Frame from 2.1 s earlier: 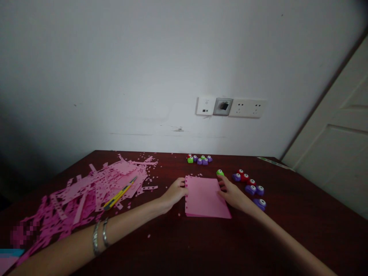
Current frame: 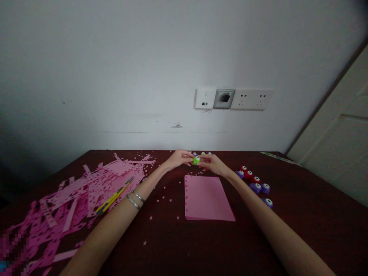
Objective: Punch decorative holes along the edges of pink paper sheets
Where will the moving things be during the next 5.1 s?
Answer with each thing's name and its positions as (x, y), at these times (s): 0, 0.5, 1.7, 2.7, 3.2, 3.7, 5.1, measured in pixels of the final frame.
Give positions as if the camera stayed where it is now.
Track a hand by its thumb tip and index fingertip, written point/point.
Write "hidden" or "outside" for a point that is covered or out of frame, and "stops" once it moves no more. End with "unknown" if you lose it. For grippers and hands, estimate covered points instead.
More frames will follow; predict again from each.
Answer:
green craft punch: (196, 160) (195, 166) (194, 171) stops
left hand: (195, 160)/(196, 159) (195, 170)/(197, 167) (190, 176)/(190, 171) (189, 177)/(187, 177) (188, 176)/(186, 177) (187, 176)/(184, 178) (186, 174)/(183, 176)
right hand: (197, 164)/(194, 160) (196, 170)/(195, 169) (201, 174)/(200, 171) (202, 178)/(201, 176) (204, 174)/(204, 178) stops

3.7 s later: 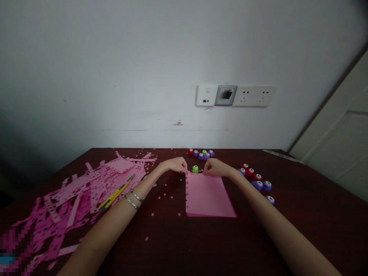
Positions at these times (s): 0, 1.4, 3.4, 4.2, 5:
right hand: (206, 173)/(206, 176) (205, 171)/(206, 175) (197, 168)/(205, 172) (197, 168)/(206, 173) (201, 174)/(203, 173)

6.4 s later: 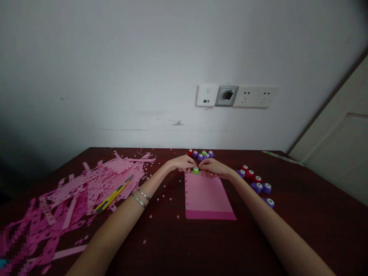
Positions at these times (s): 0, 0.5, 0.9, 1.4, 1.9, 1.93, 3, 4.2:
green craft punch: (196, 170) (196, 170) (195, 171) (195, 172) (196, 172) (195, 172) (198, 169) (227, 171)
left hand: (196, 167)/(197, 170) (196, 164)/(190, 168) (198, 171)/(191, 174) (197, 171)/(194, 171) (194, 171)/(192, 172) (194, 170)/(191, 172) (208, 211)/(201, 187) (210, 212)/(203, 185)
right hand: (200, 169)/(200, 171) (197, 168)/(203, 173) (196, 169)/(205, 175) (197, 169)/(207, 175) (196, 169)/(206, 176) (196, 169)/(206, 176) (199, 171)/(196, 162) (228, 173)/(224, 165)

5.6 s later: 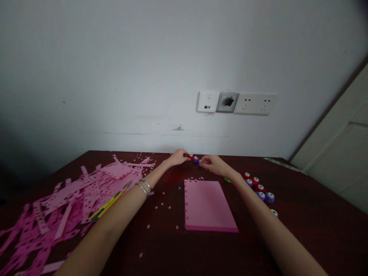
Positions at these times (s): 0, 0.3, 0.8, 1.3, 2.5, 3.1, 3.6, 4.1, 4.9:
red craft punch: (191, 157) (195, 162) (197, 174) stops
left hand: (192, 159)/(192, 159) (195, 165)/(196, 164) (197, 178)/(196, 176) (197, 180)/(195, 176) (185, 182)/(185, 182) (185, 180)/(184, 182) (184, 180)/(183, 181) (184, 178)/(182, 179) (189, 170)/(184, 172)
right hand: (202, 165)/(200, 166) (198, 166)/(196, 163) (200, 178)/(199, 176) (201, 180)/(200, 178) (207, 182)/(205, 182) (208, 180)/(209, 183) stops

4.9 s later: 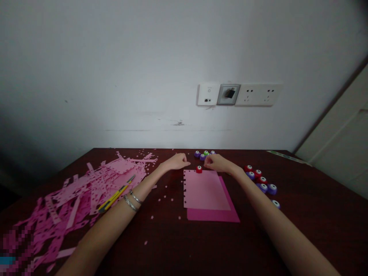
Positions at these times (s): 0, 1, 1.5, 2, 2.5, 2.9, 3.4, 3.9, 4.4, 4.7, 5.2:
left hand: (190, 164)/(186, 166) (200, 171)/(195, 170) (196, 170)/(194, 171) (202, 168)/(200, 170) (202, 168)/(194, 170) (211, 193)/(204, 178) (216, 212)/(207, 187) (216, 214)/(207, 188) unknown

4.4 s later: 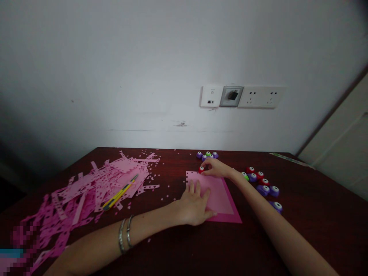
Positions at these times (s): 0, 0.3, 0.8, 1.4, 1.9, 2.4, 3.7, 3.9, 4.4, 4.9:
red craft punch: (202, 169) (202, 169) (202, 170) (201, 170) (205, 167) (216, 168) (222, 170) (222, 170) (222, 170) hidden
right hand: (203, 173)/(201, 172) (203, 173)/(201, 171) (204, 173)/(201, 170) (204, 172)/(202, 171) (207, 170)/(207, 169) (216, 171)/(218, 169) (215, 162)/(213, 164) (216, 162)/(213, 165) (212, 158)/(209, 160) (206, 159)/(201, 158)

